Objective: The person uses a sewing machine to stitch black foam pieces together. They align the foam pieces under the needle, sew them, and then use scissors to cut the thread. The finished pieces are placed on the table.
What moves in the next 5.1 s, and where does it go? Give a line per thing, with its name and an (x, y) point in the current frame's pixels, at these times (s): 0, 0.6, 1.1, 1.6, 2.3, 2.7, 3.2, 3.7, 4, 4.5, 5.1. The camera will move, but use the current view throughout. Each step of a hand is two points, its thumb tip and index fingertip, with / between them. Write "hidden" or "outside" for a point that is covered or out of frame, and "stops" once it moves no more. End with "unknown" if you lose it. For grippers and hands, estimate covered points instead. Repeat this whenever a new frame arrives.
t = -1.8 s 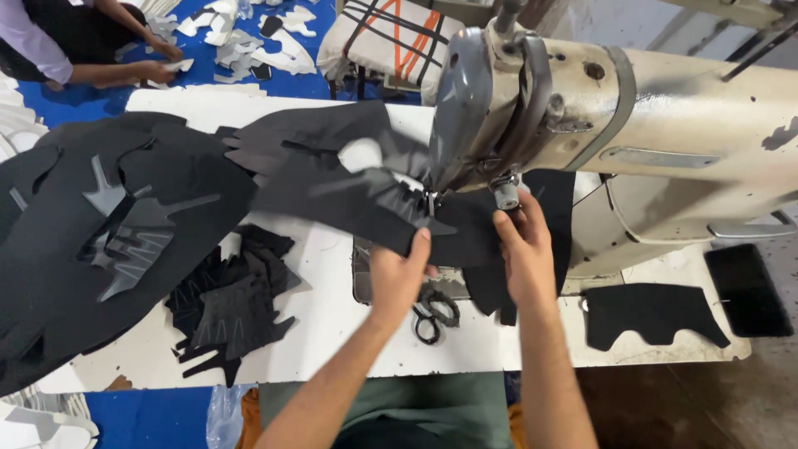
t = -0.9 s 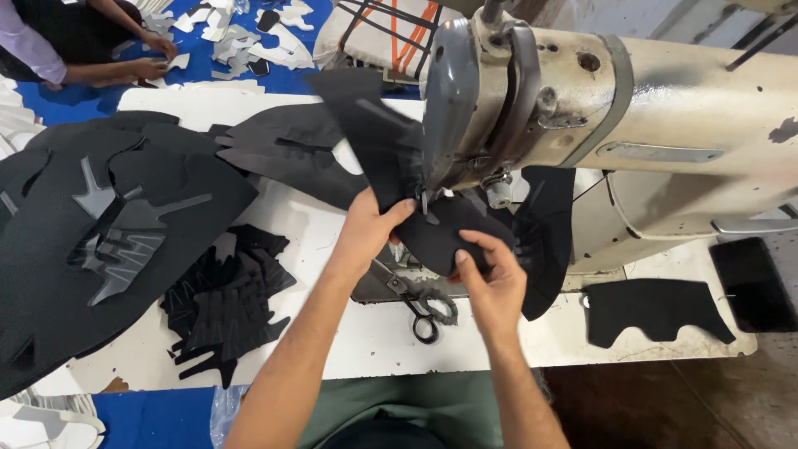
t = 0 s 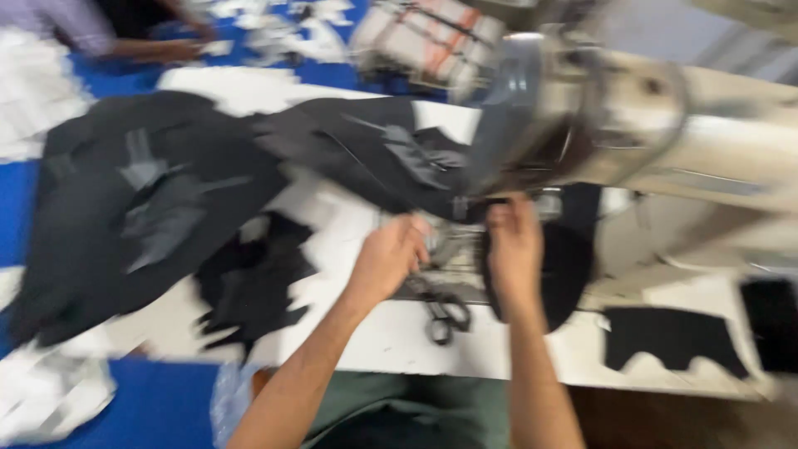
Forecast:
black foam shoe upper with grey trim: (156, 206) (147, 133) (452, 311) (449, 308) (429, 316) (427, 316) (432, 317) (428, 322) (426, 323) (426, 324) (432, 329)
small grey ribbed overlay piece: (247, 297) (247, 297) (247, 297) (272, 279) (420, 318) (413, 316) (416, 321) (414, 322) (415, 322) (418, 317) (424, 321)
left hand: (418, 224)/(418, 239) (173, 184)/(121, 159) (410, 325)/(409, 297) (266, 310)/(268, 295) (394, 333)/(396, 327) (394, 335)/(398, 328) (390, 331)/(377, 307) (404, 321)/(401, 315) (403, 321)/(400, 314) stops
right hand: (501, 216)/(501, 205) (449, 340)/(443, 330) (495, 344)/(540, 320) (439, 328)/(442, 312) (446, 323)/(428, 313) (424, 328)/(421, 320) (428, 327)/(425, 326) (430, 326)/(427, 324) (427, 326)/(421, 322) (442, 318)/(436, 316) (478, 365)/(489, 331)

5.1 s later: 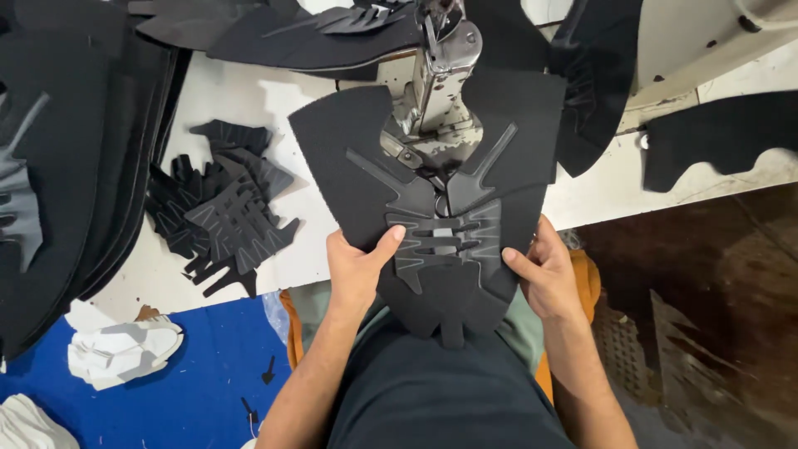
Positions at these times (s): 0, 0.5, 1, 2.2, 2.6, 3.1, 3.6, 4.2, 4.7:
black foam shoe upper with grey trim: (443, 218) (436, 222) (433, 221) (438, 206) (451, 193) (415, 163) (400, 132) (418, 120) (420, 118)
small grey ribbed overlay piece: (418, 244) (420, 244) (421, 245) (444, 235) (423, 218) (400, 165) (390, 121) (436, 108) (418, 84)
left hand: (400, 232)/(394, 222) (400, 230)/(392, 226) (406, 234)/(403, 221) (418, 233)/(417, 220) (442, 184)/(434, 156) (423, 129)/(434, 98) (415, 77)/(426, 56) (451, 137)/(439, 98) (437, 129)/(444, 97)
right hand: (504, 251)/(513, 204) (529, 219)/(534, 190) (437, 231)/(431, 220) (473, 240)/(480, 237) (465, 221)/(473, 232) (449, 169)/(448, 183) (443, 121)/(438, 137) (485, 100)/(454, 124) (483, 98)/(452, 123)

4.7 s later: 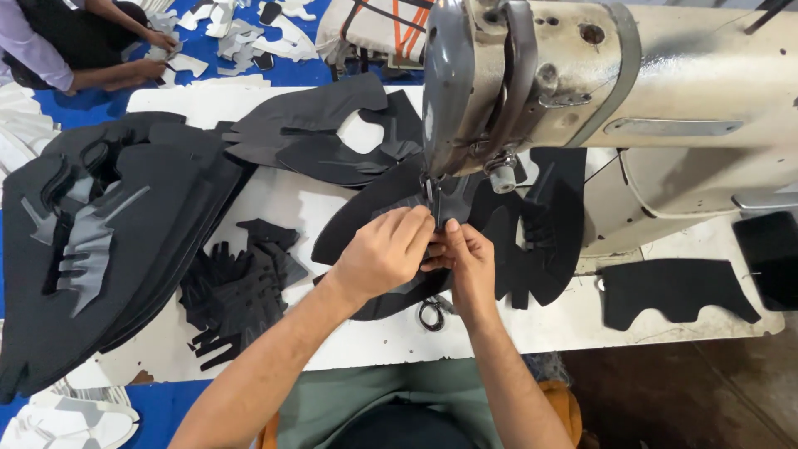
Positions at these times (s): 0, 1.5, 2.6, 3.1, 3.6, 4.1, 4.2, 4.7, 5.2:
black foam shoe upper with grey trim: (355, 162) (355, 162) (355, 162) (355, 162) (355, 162) (256, 120) (214, 176) (274, 263) (255, 264)
black foam shoe upper with grey trim: (411, 231) (403, 239) (414, 217) (419, 217) (412, 213) stops
small grey ribbed overlay piece: (411, 210) (408, 222) (422, 228) (425, 228) (425, 217) stops
black-handled scissors: (433, 312) (433, 312) (433, 312) (433, 312) (433, 312) (423, 283) (428, 305) (390, 289) (401, 281)
left hand: (420, 236)/(425, 217) (416, 214)/(400, 188) (412, 231)/(402, 205) (409, 228)/(398, 202) (347, 253)/(348, 232) (305, 189)/(296, 183) (304, 202)/(298, 204) (337, 249)/(319, 232) (323, 242)/(288, 233)
right hand: (455, 222)/(435, 237) (436, 227)/(426, 245) (664, 241)/(702, 217) (663, 221)/(724, 201) (669, 237)/(726, 212) (440, 311)/(445, 277) (444, 321)/(444, 296) (392, 298)/(420, 258) (402, 290)/(419, 264)

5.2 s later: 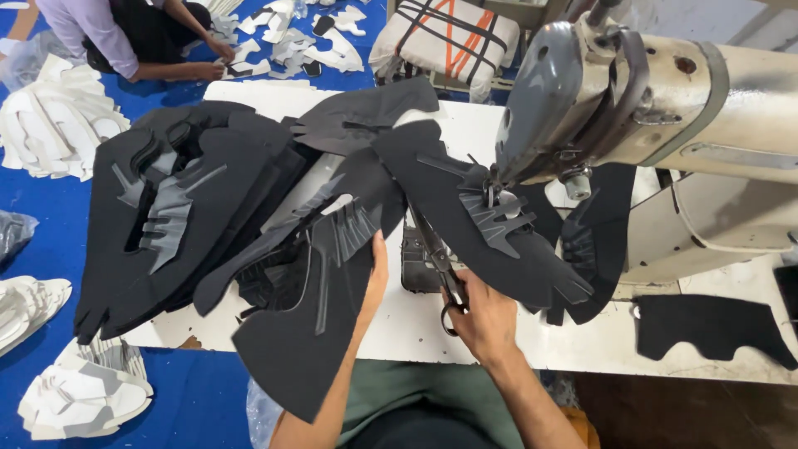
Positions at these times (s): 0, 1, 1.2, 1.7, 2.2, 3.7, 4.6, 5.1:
black foam shoe upper with grey trim: (322, 249) (373, 75) hidden hidden hidden hidden hidden hidden
black foam shoe upper with grey trim: (480, 215) (480, 215) (480, 215) (485, 212) (478, 220) (472, 201) (494, 221) (496, 223)
small grey ribbed overlay piece: (493, 221) (493, 221) (493, 221) (499, 220) (500, 204) (482, 216) (495, 222) (499, 221)
black-handled scissors: (448, 284) (462, 297) (466, 296) (491, 299) stops
left hand: (378, 238)/(348, 226) (387, 138)/(378, 127) (385, 160)/(381, 148) (454, 200)/(452, 190) (472, 234)/(468, 225) (463, 214)/(466, 211) (481, 231)/(476, 218) (470, 230)/(476, 218)
right hand: (441, 295)/(460, 273) (476, 331)/(472, 318) (478, 332)/(474, 318) (502, 364)/(490, 349) (516, 228)/(498, 205) (478, 250)/(488, 212) (521, 257)/(497, 222) (519, 256)/(495, 219)

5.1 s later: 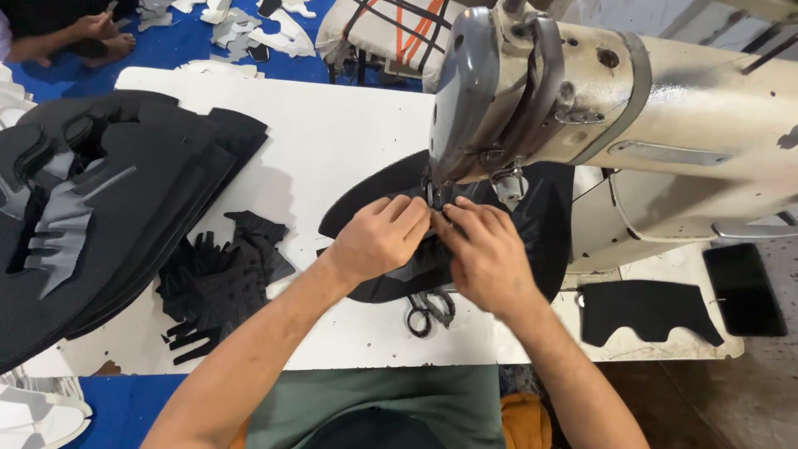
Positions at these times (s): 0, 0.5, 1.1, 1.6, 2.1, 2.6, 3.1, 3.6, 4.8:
black foam shoe upper with grey trim: (430, 224) (429, 225) (418, 228) (425, 226) (412, 239) (411, 232) (437, 239) (432, 221) (412, 216)
small grey ribbed overlay piece: (431, 224) (431, 222) (416, 228) (422, 223) (410, 227) (411, 221) (424, 221) (417, 217) (434, 213)
left hand: (416, 226)/(421, 213) (415, 232)/(420, 219) (410, 211)/(404, 199) (421, 219)/(406, 230) (412, 205)/(392, 194) (415, 199)/(403, 190) (413, 210)/(402, 204) (407, 225)/(394, 206) (417, 227)/(416, 227)
right hand: (467, 250)/(439, 214) (479, 252)/(451, 206) (467, 254)/(431, 216) (489, 232)/(444, 213) (460, 262)/(429, 220) (462, 259)/(430, 215) (469, 305)/(475, 266) (634, 240)/(685, 218) (500, 240)/(491, 213)

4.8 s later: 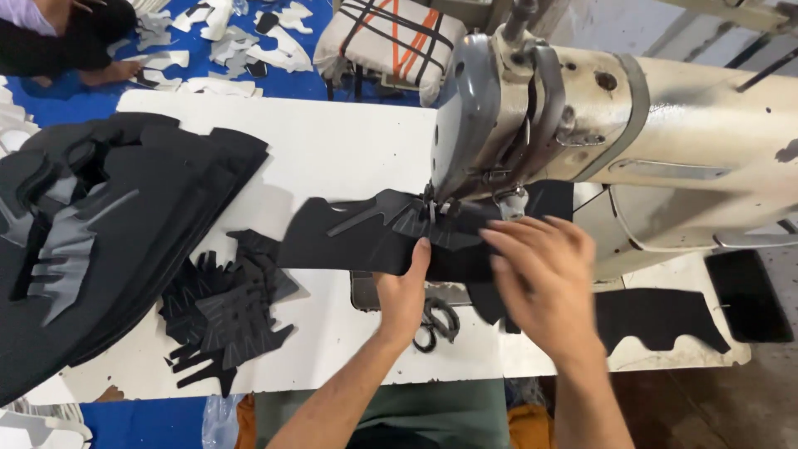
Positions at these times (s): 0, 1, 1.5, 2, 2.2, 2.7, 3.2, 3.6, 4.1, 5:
black foam shoe upper with grey trim: (418, 231) (414, 217) (419, 217) (412, 219) (405, 217) (419, 218) (416, 209) (422, 249) (428, 242) (432, 250)
left hand: (424, 242)/(422, 241) (417, 224)/(415, 220) (431, 234)/(417, 214) (429, 232)/(419, 224) (420, 230)/(417, 230) (415, 224)/(416, 227) (436, 245)/(427, 230) (403, 216)/(397, 177) (410, 236)/(416, 226) (421, 225)/(418, 220)
right hand: (509, 255)/(499, 229) (459, 251)/(451, 222) (486, 277)/(496, 253) (468, 252)/(463, 220) (456, 248)/(447, 219) (450, 259)/(447, 226) (448, 261)/(450, 226) (459, 262)/(457, 224) (465, 259)/(451, 229) (463, 261)/(446, 230)

